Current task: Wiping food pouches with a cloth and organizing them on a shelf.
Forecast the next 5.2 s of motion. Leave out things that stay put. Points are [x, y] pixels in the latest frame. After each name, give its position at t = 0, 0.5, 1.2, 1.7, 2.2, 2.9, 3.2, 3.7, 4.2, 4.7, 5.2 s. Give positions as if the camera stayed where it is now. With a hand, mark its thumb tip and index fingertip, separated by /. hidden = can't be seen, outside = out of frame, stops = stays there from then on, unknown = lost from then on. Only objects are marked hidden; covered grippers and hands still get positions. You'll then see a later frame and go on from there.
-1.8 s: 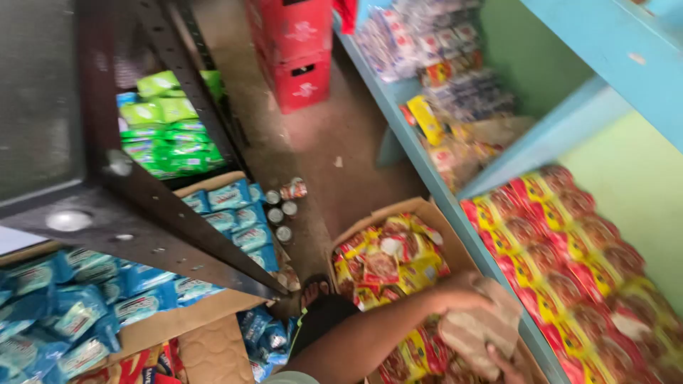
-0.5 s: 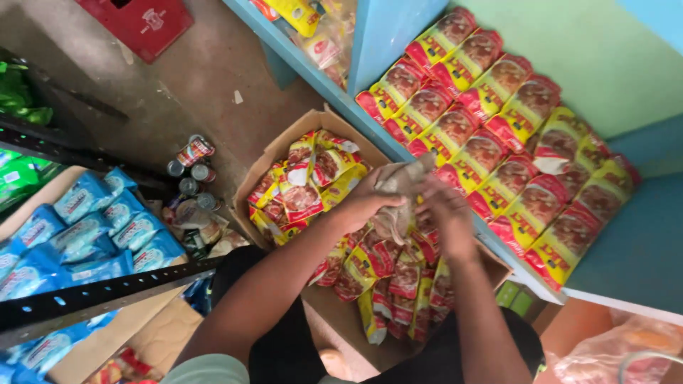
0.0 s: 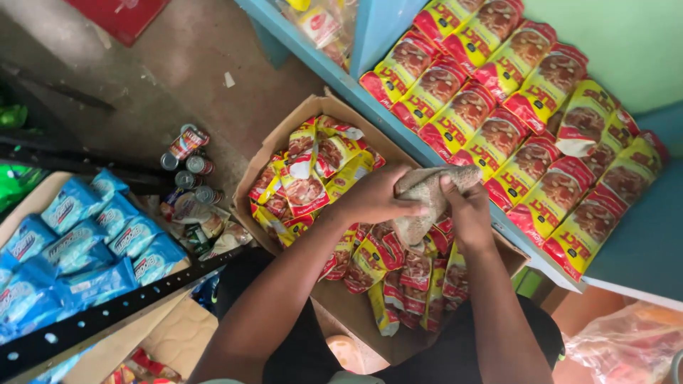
striped beige cloth: [426, 198] [422, 203] [397, 144] [405, 149] [404, 154] [408, 186] [414, 200] [398, 211] [382, 222] stops
yellow and red food pouch: [585, 117] [585, 117] [585, 117] [585, 117] [585, 117] [585, 117] [601, 104] [483, 159] [417, 178] [424, 182] [428, 187]
left hand: [425, 212]/[421, 179] [442, 215]/[445, 163] [408, 150]/[386, 122] [411, 162]/[397, 131] [408, 168]/[395, 137] [406, 198]/[405, 177] [399, 212]/[407, 194] [396, 141]/[448, 154] [403, 170]/[410, 168] [401, 155]/[403, 174] [401, 159]/[402, 176]
right hand: [444, 179]/[441, 172] [457, 181]/[448, 172] [438, 249]/[443, 241] unknown

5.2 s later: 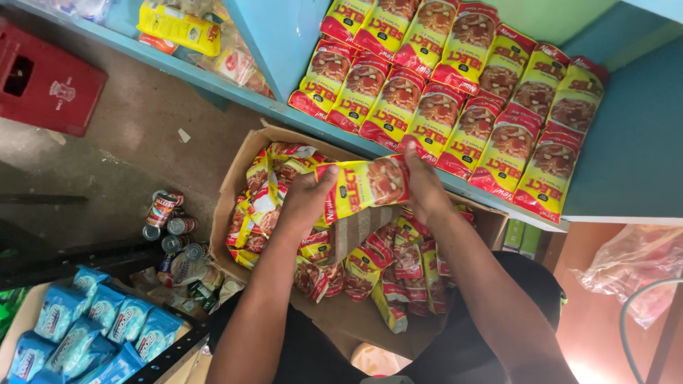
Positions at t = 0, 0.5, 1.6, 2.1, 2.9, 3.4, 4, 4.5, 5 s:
striped beige cloth: [361, 226] [361, 226] [361, 226] [361, 226] [360, 218] [351, 230] [360, 221] [275, 194] [271, 182]
yellow and red food pouch: [365, 186] [410, 185] [492, 29] [489, 64] stops
left hand: [333, 169]/[345, 181] [362, 189]/[377, 192] [393, 160]/[400, 155] [266, 173]/[255, 159] [345, 230]/[345, 220] [347, 229]/[353, 216] [357, 258]/[350, 203] [286, 213]/[268, 198] [274, 196]/[264, 198]
right hand: [408, 144]/[388, 156] [443, 162]/[435, 145] [465, 53]/[489, 17] [419, 110]/[434, 69] [375, 259]/[368, 229] [362, 249]/[365, 219] [384, 237]/[369, 220] [348, 237]/[333, 210] [340, 238]/[337, 210]

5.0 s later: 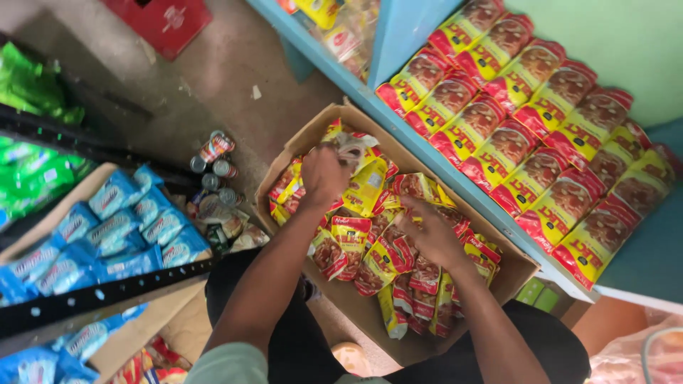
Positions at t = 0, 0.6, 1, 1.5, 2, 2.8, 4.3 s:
striped beige cloth: [350, 153] [386, 170] [466, 243] [449, 222] [438, 254] [429, 188] [454, 238]
yellow and red food pouch: [333, 137] [463, 219] [452, 227] [439, 231] [476, 224] [422, 227] [428, 216]
left hand: [348, 166]/[337, 164] [391, 172]/[385, 150] [442, 253]/[464, 230] [432, 233]/[449, 207] [441, 239]/[450, 227] [431, 204]/[431, 179] [442, 250]/[454, 223]
right hand: [396, 226]/[401, 201] [516, 186]/[463, 168] [512, 198]/[449, 176] [474, 200]/[440, 176] [523, 216]/[497, 165] [461, 203]/[428, 202] [473, 206]/[432, 202]

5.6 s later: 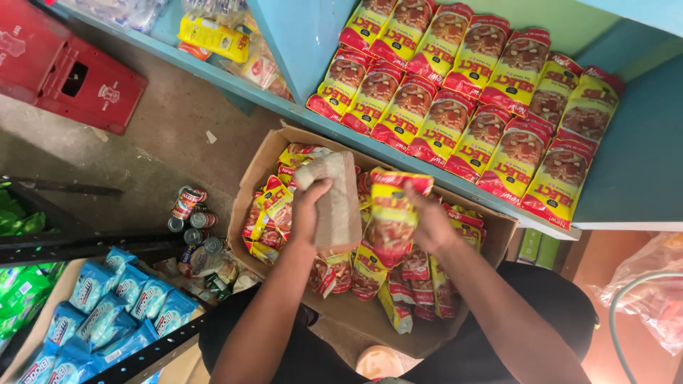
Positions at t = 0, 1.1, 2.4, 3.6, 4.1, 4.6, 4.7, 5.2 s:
striped beige cloth: [333, 198] [361, 206] [366, 224] [363, 218] [384, 222] stops
yellow and red food pouch: [395, 213] [396, 213] [421, 191] [408, 188] [409, 185] [394, 187] [399, 185] [400, 186]
left hand: [326, 182]/[327, 172] [368, 210]/[360, 181] [375, 220]/[375, 193] [362, 203]/[376, 195] [390, 218]/[388, 195] [389, 212]/[378, 195] [394, 219]/[386, 196] [393, 217]/[384, 193]
right hand: [406, 182]/[386, 189] [416, 178]/[386, 184] [448, 164]/[412, 166] [440, 172]/[393, 167] [449, 171]/[398, 167] [419, 188]/[377, 188] [427, 183]/[387, 181] [427, 184]/[384, 184]

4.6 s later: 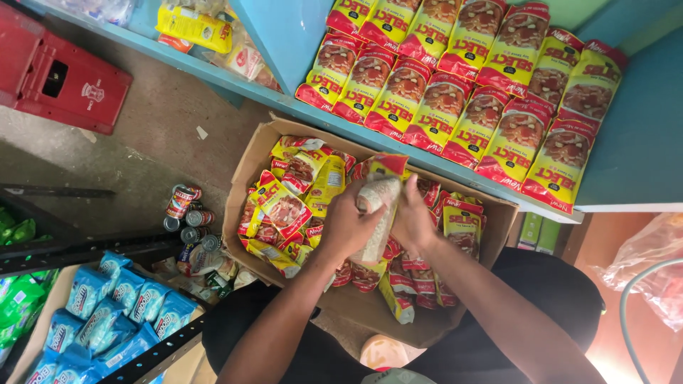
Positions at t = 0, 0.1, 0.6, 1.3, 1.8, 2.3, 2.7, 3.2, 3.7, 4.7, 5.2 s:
striped beige cloth: [377, 213] [379, 219] [378, 217] [386, 241] [380, 194] [387, 204] [396, 221] [340, 185] [390, 207] [390, 199] [402, 201]
yellow and red food pouch: [388, 176] [393, 174] [394, 175] [404, 177] [389, 189] [384, 193] [383, 193] [399, 184] [436, 162] stops
left hand: [384, 203]/[372, 186] [389, 210]/[380, 186] [388, 208]/[378, 183] [390, 239]/[393, 211] [370, 208]/[372, 177] [394, 219]/[390, 189] [398, 233]/[401, 203] [348, 185]/[332, 161] [399, 212]/[382, 203] [389, 207]/[380, 181] [397, 220]/[403, 190]
right hand: [414, 176]/[372, 178] [423, 172]/[381, 170] [422, 172]/[379, 173] [442, 163]/[390, 163] [427, 166]/[377, 169] [428, 169]/[380, 176] [423, 170]/[380, 185] [412, 178]/[374, 171] [439, 176]/[421, 133] [442, 156]/[415, 144] [450, 152]/[418, 138]

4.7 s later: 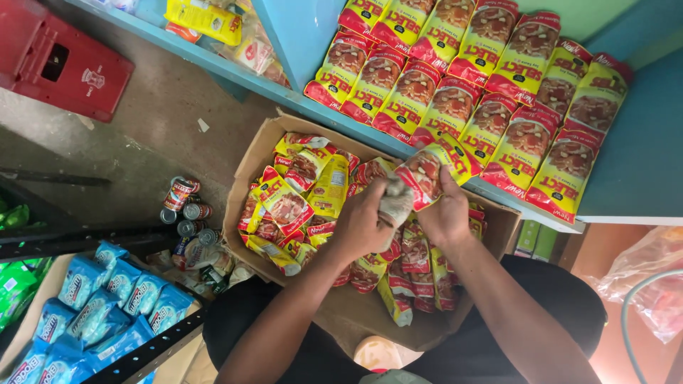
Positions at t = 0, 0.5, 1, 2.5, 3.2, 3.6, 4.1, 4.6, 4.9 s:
striped beige cloth: [394, 205] [405, 207] [389, 222] [377, 185] [394, 202] [366, 178] [373, 185] [383, 196] [385, 201]
yellow and red food pouch: [435, 171] [440, 172] [451, 167] [404, 215] [406, 232] [412, 213] [412, 212] [417, 207] [419, 208]
left hand: [392, 213]/[384, 186] [399, 226]/[407, 197] [397, 231]/[409, 210] [385, 185]/[379, 163] [396, 212]/[390, 182] [360, 196]/[360, 164] [371, 203]/[369, 166] [377, 207]/[378, 177] [376, 210]/[384, 185]
right hand: [447, 164]/[420, 151] [455, 162]/[424, 146] [468, 159]/[434, 148] [424, 174]/[379, 177] [402, 195]/[372, 203] [425, 172]/[379, 181] [435, 168]/[385, 177] [444, 165]/[387, 174] [447, 164]/[388, 174]

